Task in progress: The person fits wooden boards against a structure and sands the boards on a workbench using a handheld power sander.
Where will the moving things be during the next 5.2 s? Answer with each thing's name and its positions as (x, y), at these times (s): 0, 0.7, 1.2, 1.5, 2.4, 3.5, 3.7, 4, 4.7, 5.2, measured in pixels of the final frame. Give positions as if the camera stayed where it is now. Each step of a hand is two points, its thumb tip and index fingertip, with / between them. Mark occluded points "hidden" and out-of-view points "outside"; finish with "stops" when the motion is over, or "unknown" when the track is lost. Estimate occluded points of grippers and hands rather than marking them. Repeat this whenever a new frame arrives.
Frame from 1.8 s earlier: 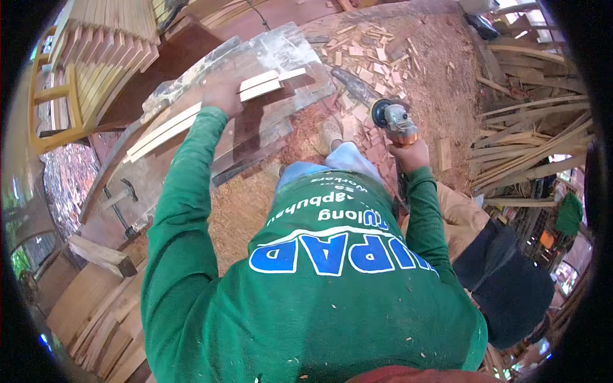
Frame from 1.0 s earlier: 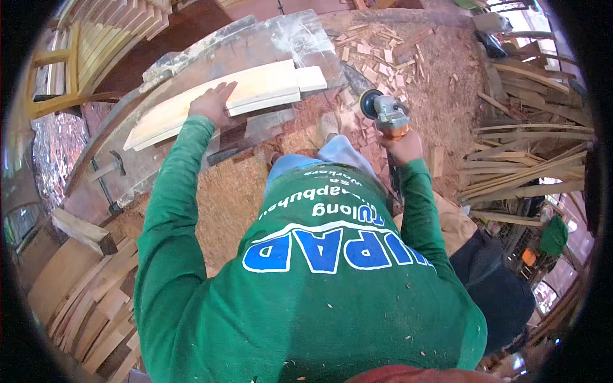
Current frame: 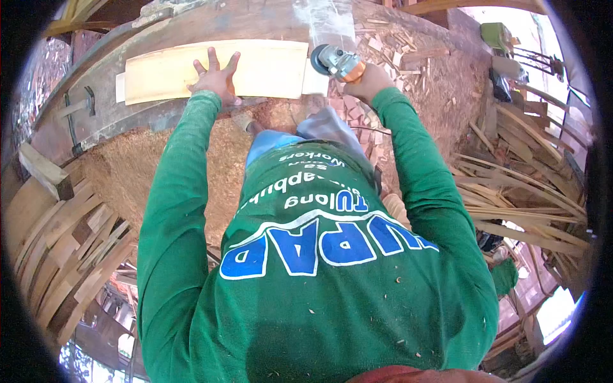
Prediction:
stacked pale wooden boards: (216, 69) (216, 70) (217, 68) (217, 66) (220, 67) (218, 53) stops
orange and silver power sander: (338, 63) (336, 87) (332, 89) (330, 91) (398, 134) (396, 133) (392, 119) (362, 85) (343, 25) (340, 53)
left hand: (235, 105)/(238, 55) (233, 103)/(238, 54) (236, 102)/(238, 54) (237, 102)/(238, 55) (318, 87)/(325, 62) (254, 67)/(249, 40) (249, 61)/(243, 14) (245, 71)/(199, 46) stops
right hand: (342, 90)/(353, 79) (346, 112)/(355, 97) (346, 113)/(353, 99) (345, 113)/(349, 100) (387, 156)/(396, 152) (381, 155)/(390, 150) (379, 143)/(390, 140) (363, 113)/(372, 102) (353, 50)/(358, 38) (349, 69)/(359, 58)

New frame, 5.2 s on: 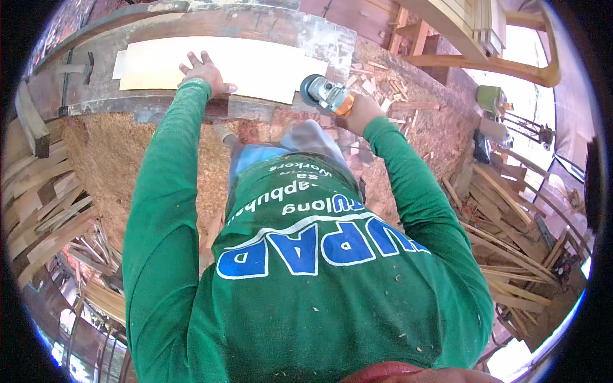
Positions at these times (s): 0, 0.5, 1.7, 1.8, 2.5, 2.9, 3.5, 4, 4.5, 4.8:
orange and silver power sander: (328, 95) (332, 86) (336, 63) (334, 68) (326, 84) (380, 93) (406, 103) (192, 49) (105, 86) (108, 75)
left hand: (231, 88)/(201, 53) (232, 88)/(199, 54) (230, 87)/(200, 57) (230, 87)/(200, 55) (230, 87)/(204, 54) (289, 96)/(275, 54) (352, 170)/(339, 168) (197, 130)/(207, 112) (113, 102)/(107, 105) (112, 88)/(106, 90)
right hand: (331, 113)/(345, 103) (334, 105)/(345, 97) (335, 86)/(350, 78) (333, 92)/(347, 83) (328, 103)/(344, 96) (367, 114)/(373, 114) (380, 119)/(386, 109) (166, 100)/(183, 83) (257, 154)/(273, 147) (268, 164)/(281, 164)

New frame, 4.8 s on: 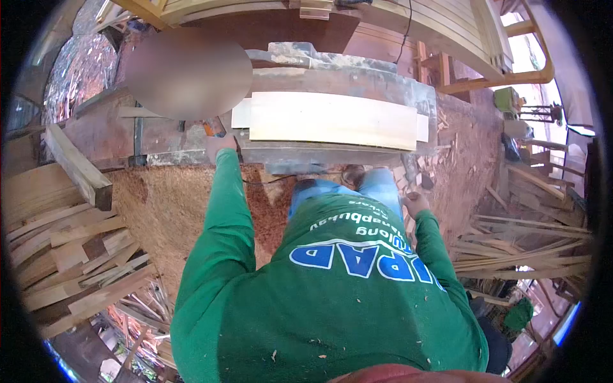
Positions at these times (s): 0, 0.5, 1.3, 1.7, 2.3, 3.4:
stacked pale wooden boards: (333, 119) (333, 119) (333, 119) (335, 121) (330, 123) (350, 123)
orange and silver power sander: (208, 124) (207, 109) stops
left hand: (228, 137)/(216, 139) (239, 130)/(219, 126) (243, 124)/(236, 114) (245, 120)/(236, 112) (245, 100)/(231, 102) (287, 107)/(290, 107)
right hand: (401, 198)/(407, 197) (402, 197)/(407, 200) (411, 195)/(415, 198) (418, 173)/(423, 173) (417, 129)/(431, 117) (451, 139)/(444, 137)

